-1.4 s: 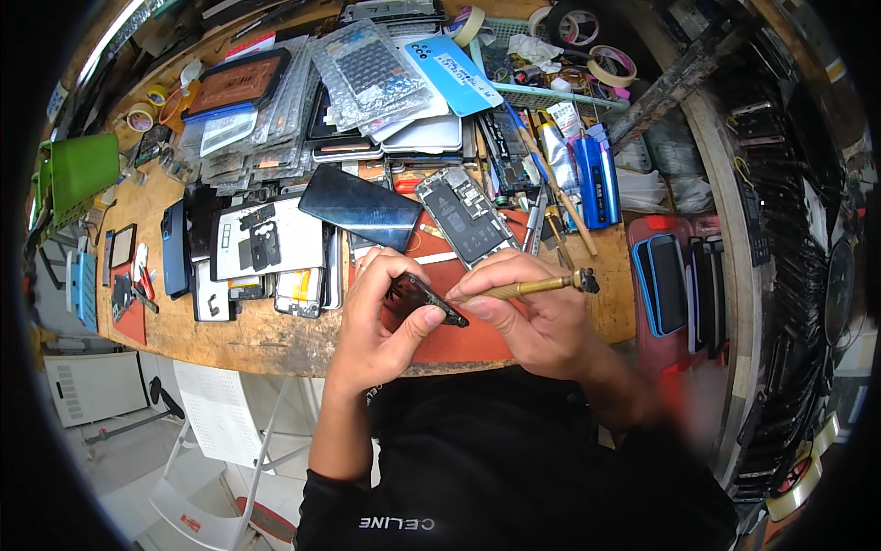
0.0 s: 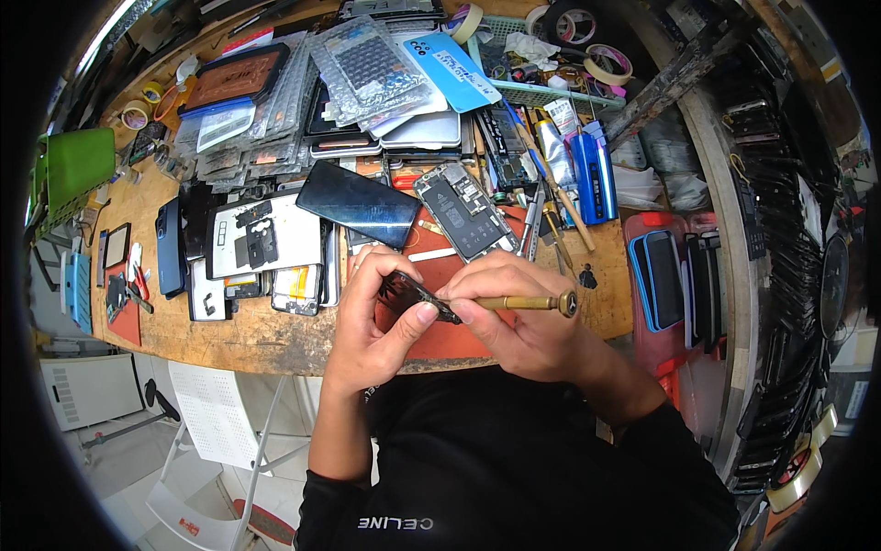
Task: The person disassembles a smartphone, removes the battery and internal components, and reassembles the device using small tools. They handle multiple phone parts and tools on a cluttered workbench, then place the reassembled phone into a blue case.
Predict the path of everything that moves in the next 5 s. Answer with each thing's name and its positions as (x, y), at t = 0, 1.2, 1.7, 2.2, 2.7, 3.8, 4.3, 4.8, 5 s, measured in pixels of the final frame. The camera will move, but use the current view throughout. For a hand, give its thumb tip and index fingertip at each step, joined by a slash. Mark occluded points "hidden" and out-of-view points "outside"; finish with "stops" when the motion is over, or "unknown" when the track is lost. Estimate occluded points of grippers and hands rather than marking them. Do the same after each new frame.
phone screen assembly: (420, 296) (417, 303) (422, 301) (428, 317) (429, 331) (443, 321) (441, 314) stops
brass precision screwdriver: (515, 303) (520, 335) (543, 312) (483, 331) (485, 347) (489, 335) (574, 280) (524, 284) (523, 285)
left hand: (439, 307)/(413, 282) (437, 314)/(411, 288) (430, 306)/(409, 290) (428, 322)/(415, 304) (436, 332)/(427, 320) (438, 322)/(431, 312) (436, 317)/(433, 303) stops
right hand: (454, 309)/(450, 296) (457, 327)/(454, 311) (480, 303)/(472, 293) (444, 334)/(440, 308) (449, 338)/(445, 321) (449, 329)/(452, 311) (561, 282)/(526, 272) (457, 314)/(463, 301) (457, 315)/(462, 302)

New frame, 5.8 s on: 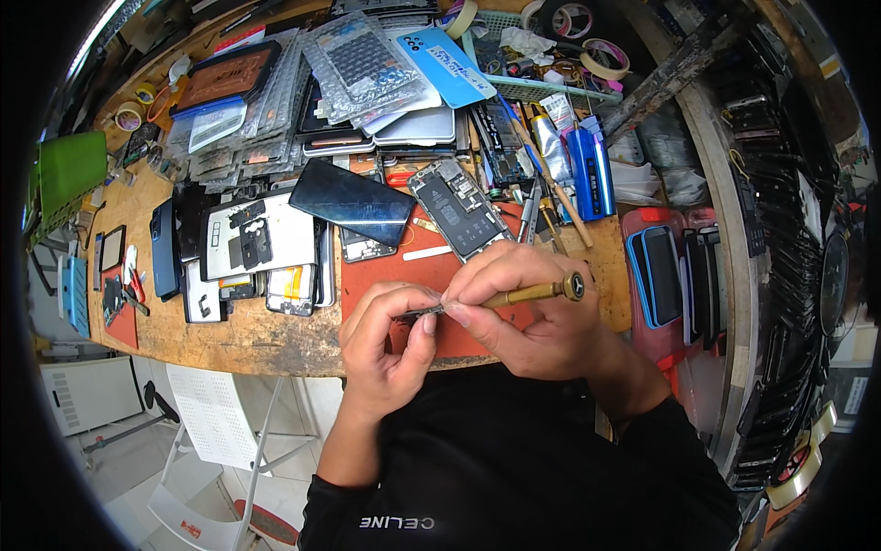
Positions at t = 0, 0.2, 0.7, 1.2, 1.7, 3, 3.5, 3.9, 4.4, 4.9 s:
phone screen assembly: (429, 311) (434, 308) (429, 291) (444, 294) (479, 305) (611, 213) (599, 230) (479, 270) (452, 282) (454, 293)
opened phone body with battery: (460, 211) (460, 211) (460, 211) (460, 211) (460, 211) (471, 227) (514, 297) (441, 328) (447, 334) (447, 334)
brass precision screwdriver: (523, 293) (527, 290) (562, 244) (560, 252) stops
left hand: (426, 314)/(426, 297) (427, 310)/(425, 294) (422, 295)/(419, 278) (365, 254)/(380, 230) (394, 265)/(410, 241) (430, 226)/(480, 201) (465, 329)/(517, 258) (423, 339)/(403, 301) (417, 300)/(363, 256) (415, 305)/(350, 260)
right hand: (454, 311)/(458, 304) (462, 300)/(462, 287) (561, 253)/(563, 236) (520, 291)/(514, 277) (520, 363)/(517, 325) (626, 251)/(616, 238) (609, 269)/(604, 253) (520, 286)/(518, 261) (495, 314)/(496, 292) (492, 325)/(501, 300)

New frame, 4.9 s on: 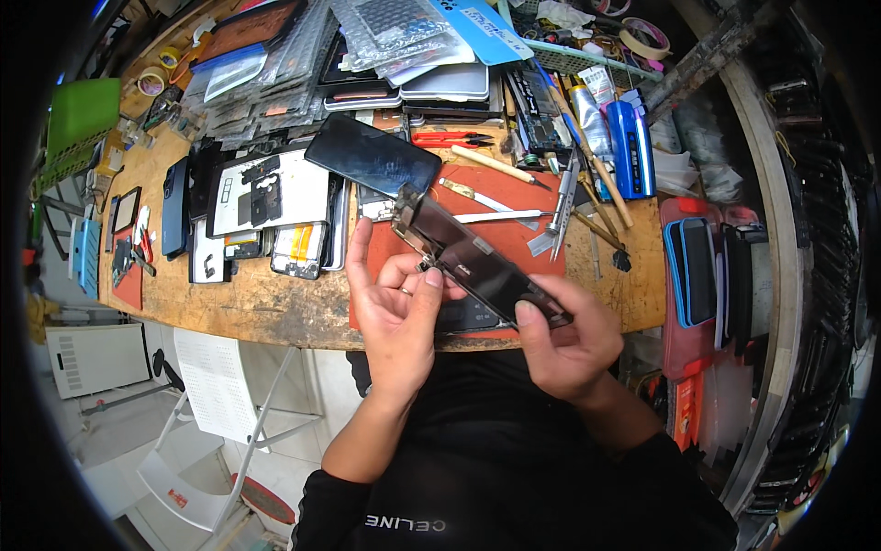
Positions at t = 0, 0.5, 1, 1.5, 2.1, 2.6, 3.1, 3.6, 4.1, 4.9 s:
phone screen assembly: (479, 262) (496, 254) (503, 251) (500, 252) (492, 258) (490, 256) (474, 279) (478, 268) (469, 272) (439, 296)
left hand: (434, 273)/(367, 221) (443, 273)/(418, 231) (441, 288)/(407, 239) (456, 287)/(432, 251) (453, 286)/(443, 265) (448, 284)/(436, 271) (426, 280)/(430, 275) (432, 280)/(442, 276) (420, 285)/(439, 299) (399, 302)/(413, 320)
right hand: (519, 302)/(531, 272) (543, 285)/(545, 255) (545, 289)/(556, 256) (538, 297)/(550, 267) (526, 305)/(539, 275) (519, 306)/(535, 276) (519, 317)/(536, 298) (516, 312)/(532, 291) (510, 312)/(525, 290) (492, 330)/(498, 311)

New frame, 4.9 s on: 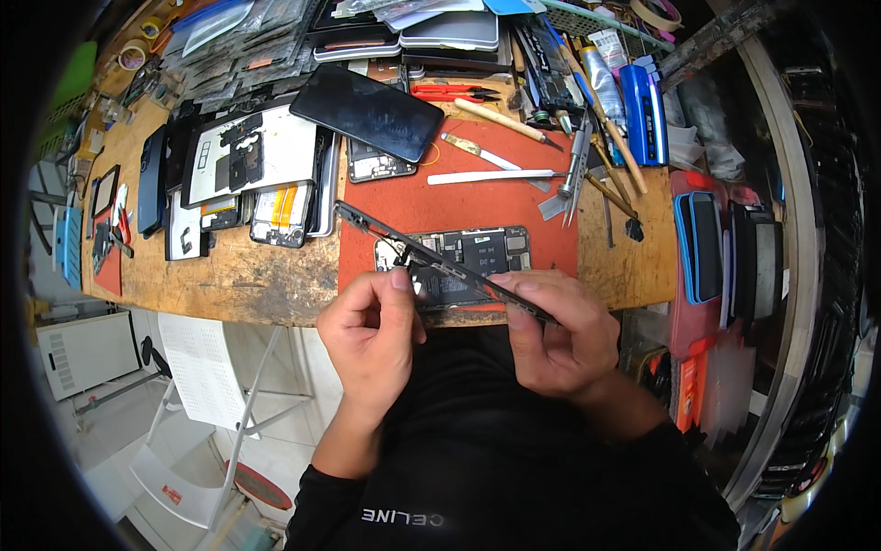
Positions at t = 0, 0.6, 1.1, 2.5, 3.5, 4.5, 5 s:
phone screen assembly: (443, 263) (469, 225) (435, 240) (424, 248) (426, 243) (433, 245) (437, 238)
left hand: (396, 272)/(411, 293) (357, 302)/(360, 304) (419, 305)/(419, 281) (414, 307)/(407, 280) (418, 305)/(410, 277) (414, 302)/(412, 274) (405, 307)/(409, 268)
right hand: (504, 303)/(515, 279) (527, 244)/(526, 223) (507, 261)/(503, 239) (502, 268)/(492, 246) (502, 268)/(490, 245) (501, 262)/(497, 237) (503, 255)/(503, 231)

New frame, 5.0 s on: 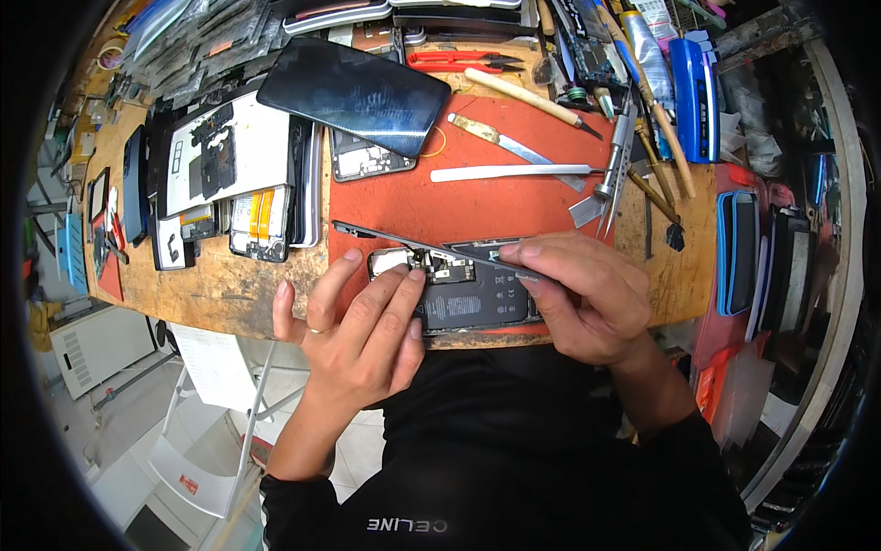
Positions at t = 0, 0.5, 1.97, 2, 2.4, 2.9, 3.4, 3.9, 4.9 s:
left hand: (409, 318)/(413, 274) (405, 322)/(412, 282) (423, 314)/(427, 278) (423, 315)/(427, 279) (412, 315)/(421, 278) (419, 309)/(423, 273) (431, 314)/(433, 279) (434, 318)/(429, 280) (442, 313)/(438, 263)
right hand: (523, 271)/(525, 250) (523, 271)/(523, 247) (522, 276)/(514, 261) (521, 277)/(514, 263) (524, 278)/(518, 265) (519, 277)/(515, 264) (526, 282)/(512, 267) (536, 275)/(508, 258) (533, 272)/(514, 242)

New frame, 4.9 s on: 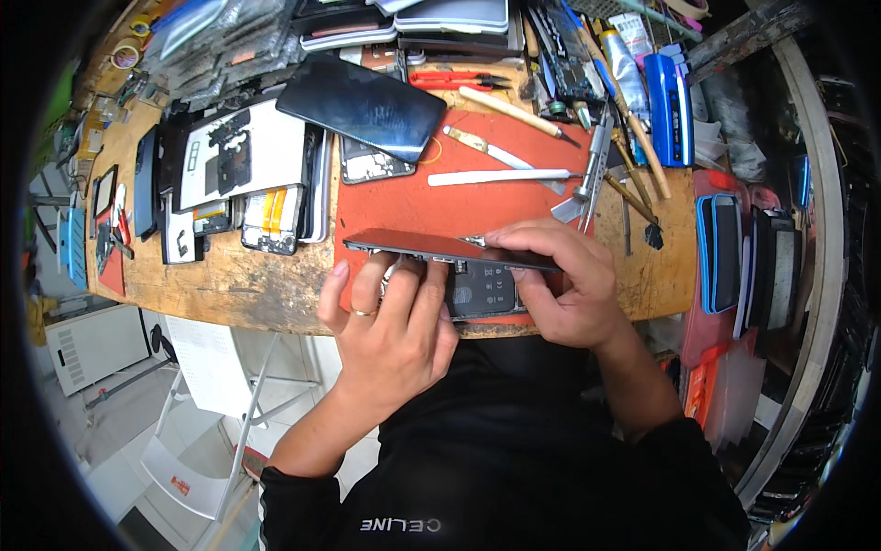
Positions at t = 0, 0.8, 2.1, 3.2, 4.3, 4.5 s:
left hand: (436, 310)/(432, 262) (422, 303)/(415, 267) (426, 302)/(414, 268) (419, 306)/(406, 272) stops

